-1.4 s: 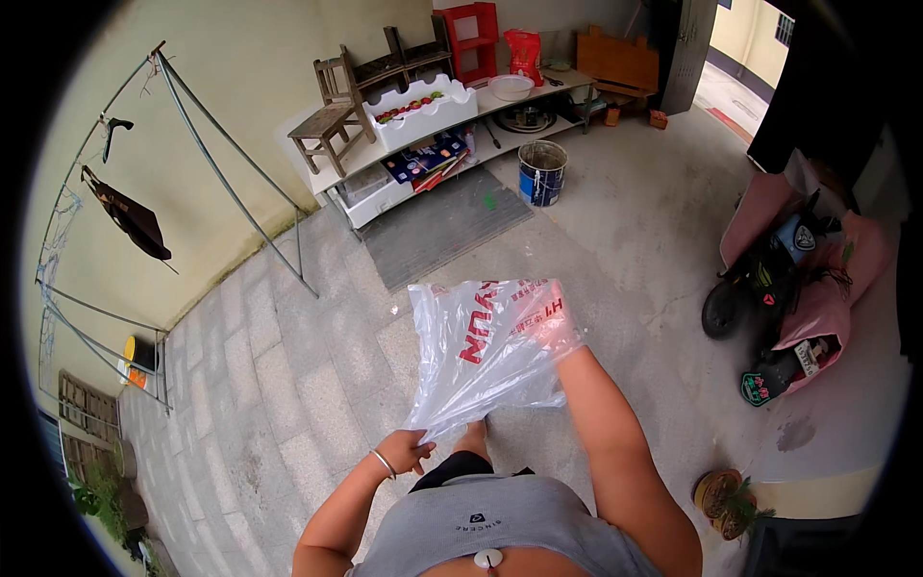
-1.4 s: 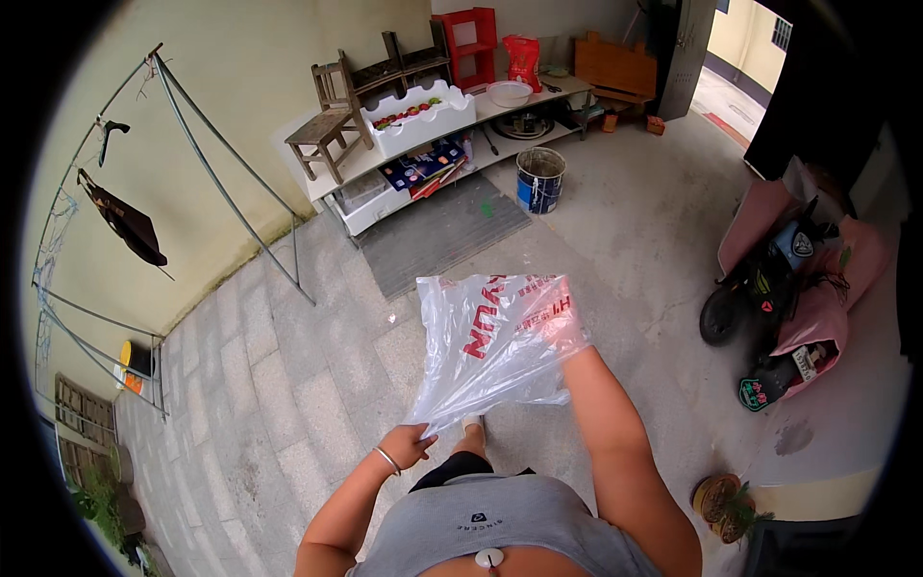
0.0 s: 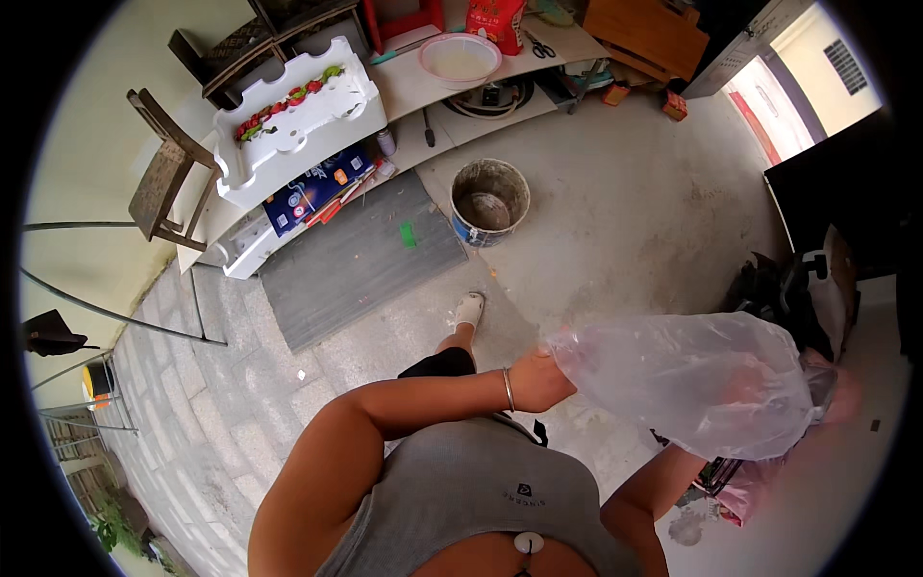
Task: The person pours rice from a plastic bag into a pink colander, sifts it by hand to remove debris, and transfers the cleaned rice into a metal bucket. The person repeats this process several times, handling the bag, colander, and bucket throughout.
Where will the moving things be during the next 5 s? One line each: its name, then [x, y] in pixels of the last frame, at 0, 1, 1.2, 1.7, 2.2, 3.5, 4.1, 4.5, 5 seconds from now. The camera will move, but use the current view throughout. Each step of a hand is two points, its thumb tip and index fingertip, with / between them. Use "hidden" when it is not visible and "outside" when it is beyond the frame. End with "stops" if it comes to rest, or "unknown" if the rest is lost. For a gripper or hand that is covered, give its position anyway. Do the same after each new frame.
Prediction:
translucent plastic bag with red lettering: [685, 382] [765, 185] [742, 130] [621, 75] [581, 29] [460, 88] [452, 85] [449, 72] [436, 48]
pink and white colander: [460, 59] [460, 59] [460, 59] [460, 59] [460, 59] [459, 79] [476, 48] [497, 63] [442, 53]
pile of white rice: [460, 63] [460, 63] [460, 63] [460, 63] [460, 63] [459, 77] [475, 43] [501, 57] [452, 49]
left hand: [576, 378]/[600, 359] [703, 160]/[707, 149] [685, 149]/[684, 142] [586, 45]/[591, 53] [544, 5]/[543, 12] [483, 83]/[477, 101] [471, 82]/[464, 94] [505, 60]/[508, 70] [485, 33]/[481, 36]
right hand: [737, 388]/[733, 379] [714, 178]/[717, 170] [696, 136]/[696, 122] [661, 93]/[649, 77] [618, 46]/[595, 30] [493, 84]/[491, 91] [512, 40]/[506, 47] [520, 55]/[519, 63] [478, 42]/[476, 51]

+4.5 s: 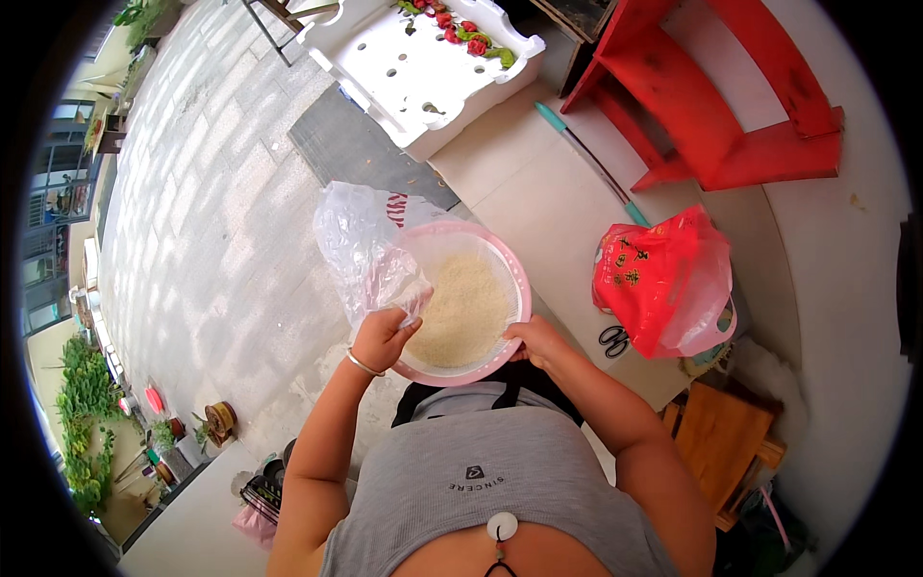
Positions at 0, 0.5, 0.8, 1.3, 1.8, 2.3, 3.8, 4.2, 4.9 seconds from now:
translucent plastic bag with red lettering: [372, 248] [376, 225] [402, 205] [472, 172] [565, 169] [529, 172] [524, 177] [519, 182] [526, 190]
pink and white colander: [450, 303] [480, 212] [532, 208] [489, 227] [576, 182] [567, 176] [569, 165] stops
pile of white rice: [457, 310] [482, 227] [534, 214] [496, 231] [570, 194] [546, 174] [532, 164] [528, 170] [526, 174]
left hand: [419, 321]/[401, 328] [442, 292]/[466, 279] [466, 178]/[497, 172] [545, 232]/[555, 236] [477, 218]/[480, 231] [487, 184]/[495, 184] [497, 211]/[504, 209] [498, 225]/[505, 224] [498, 226]/[504, 222]
right hand: [504, 331]/[500, 328] [521, 262]/[517, 259] [562, 260]/[563, 249] [537, 266]/[532, 260] [608, 214]/[609, 209] [581, 150]/[594, 128] [589, 144]/[598, 114] [584, 141]/[591, 109] [579, 139]/[586, 102]

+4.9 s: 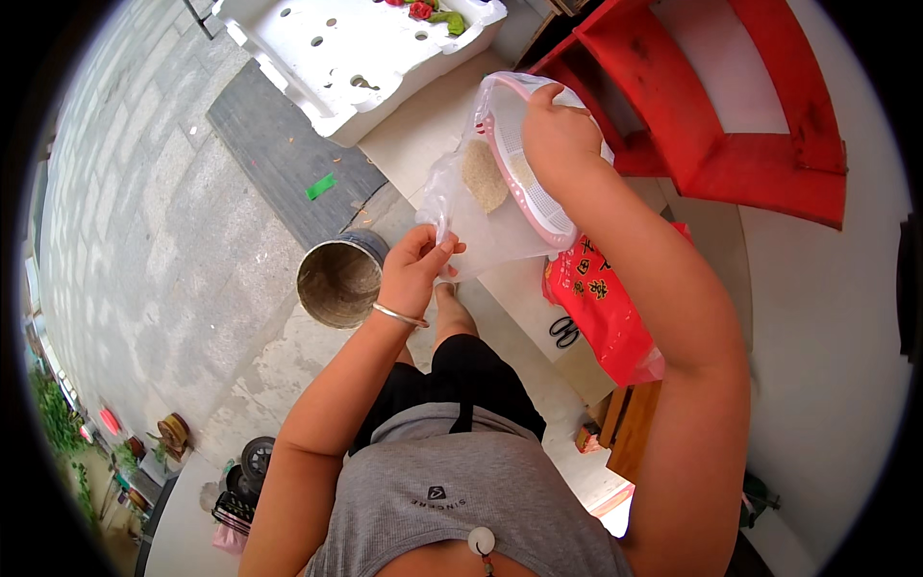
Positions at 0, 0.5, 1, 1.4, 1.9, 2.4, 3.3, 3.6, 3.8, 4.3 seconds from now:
translucent plastic bag with red lettering: [483, 195] [505, 193] [469, 178] [509, 180] [530, 162] [529, 130] [464, 144] [474, 132] [472, 148] [470, 152]
pink and white colander: [534, 162] [552, 160] [597, 295] [496, 328] [469, 304] [466, 242] [478, 218] stops
pile of white rice: [485, 176] [492, 170] [488, 167] [499, 177] [513, 169] [515, 129] [471, 140] [479, 130] [467, 152] [472, 137]
left hand: [449, 240]/[455, 233] [457, 235]/[461, 232] [411, 218]/[418, 213] [414, 213]/[423, 206] [444, 139]/[461, 136] [438, 72]/[450, 75] [398, 169]/[386, 175] [459, 174]/[481, 151] [431, 176]/[442, 164] [428, 180]/[421, 181]
right hand: [550, 131]/[562, 88] [536, 140]/[549, 90] [697, 338]/[713, 291] [555, 368]/[570, 346] [508, 350]/[512, 341] [499, 300]/[497, 298] [506, 167]/[500, 165] [488, 180]/[479, 182] [492, 183]/[484, 185] [497, 119]/[496, 125]

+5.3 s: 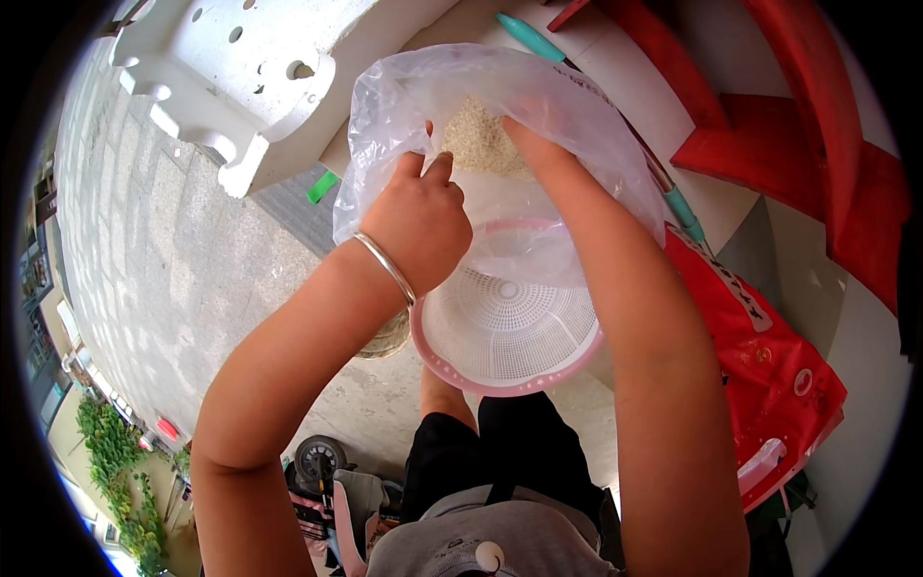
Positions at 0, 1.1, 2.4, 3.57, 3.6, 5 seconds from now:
translucent plastic bag with red lettering: [490, 159] [491, 163] [484, 169] [520, 193] stops
pile of white rice: [480, 138] [481, 142] [485, 143] [507, 146] stops
left hand: [432, 234]/[425, 238] [444, 254]/[453, 229] [447, 259]/[462, 230] [469, 373]/[488, 340] [474, 372]/[494, 338] [432, 496]/[444, 490]
right hand: [507, 107]/[509, 87] [518, 117]/[515, 122] [525, 109]/[530, 118] [662, 203]/[576, 151] [663, 204]/[577, 151] [336, 384]/[346, 365]

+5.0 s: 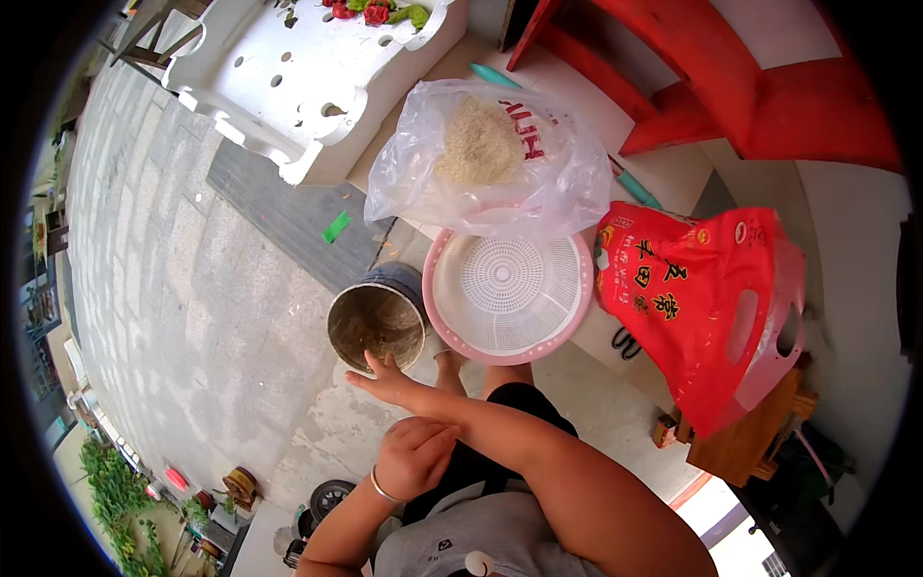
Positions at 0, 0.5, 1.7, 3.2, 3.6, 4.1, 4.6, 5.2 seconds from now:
translucent plastic bag with red lettering: [487, 159] [487, 159] [492, 146] [473, 124] [518, 119] [582, 412] [565, 386] [528, 311]
pile of white rice: [477, 143] [477, 143] [484, 128] [437, 132] [335, 183] [443, 391] [453, 364] [498, 305]
left hand: [446, 446]/[457, 432] [456, 295]/[468, 252] [418, 120]/[428, 55] [449, 221]/[447, 183] [368, 200]/[378, 187] [415, 330]/[424, 323] [398, 343]/[404, 342] [446, 350]/[452, 347]
right hand: [355, 372]/[364, 361] [505, 220]/[493, 216] [534, 113]/[542, 113] [509, 81]/[498, 74] [674, 73]/[625, 17] [721, 491]/[728, 364] [665, 349]/[663, 322] [569, 269]/[558, 264]

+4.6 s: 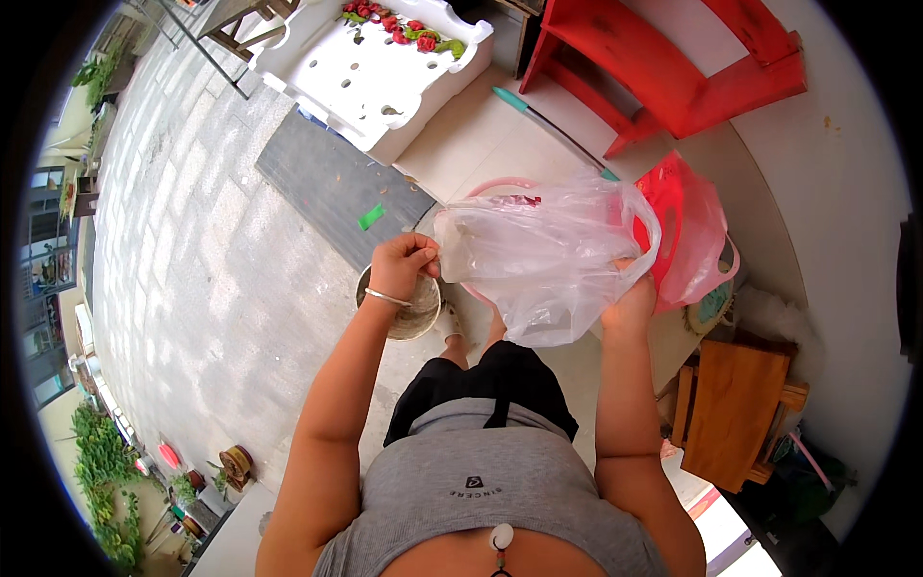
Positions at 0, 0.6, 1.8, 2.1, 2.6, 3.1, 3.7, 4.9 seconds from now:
translucent plastic bag with red lettering: [541, 257] [515, 235] [535, 169] [550, 159] [533, 173] [545, 147] [568, 139] [574, 147]
pink and white colander: [512, 241] [512, 241] [512, 241] [512, 241] [512, 241] [512, 241] [512, 241] [497, 173]
pile of white rice: [469, 248] [501, 237] hidden hidden hidden hidden [528, 135] [492, 179]
left hand: [431, 248]/[435, 248] [467, 223]/[470, 222] [509, 167]/[503, 171] [530, 217]/[535, 210] [469, 149]/[463, 145] [455, 100]/[452, 101] [509, 102]/[503, 101] [470, 217]/[465, 204]
right hand: [621, 260]/[620, 244] [563, 240]/[556, 238] [559, 215]/[548, 218] [539, 198]/[543, 199] [568, 204]/[567, 204] [608, 178]/[606, 178] [593, 165]/[646, 140] [612, 136]/[629, 131]

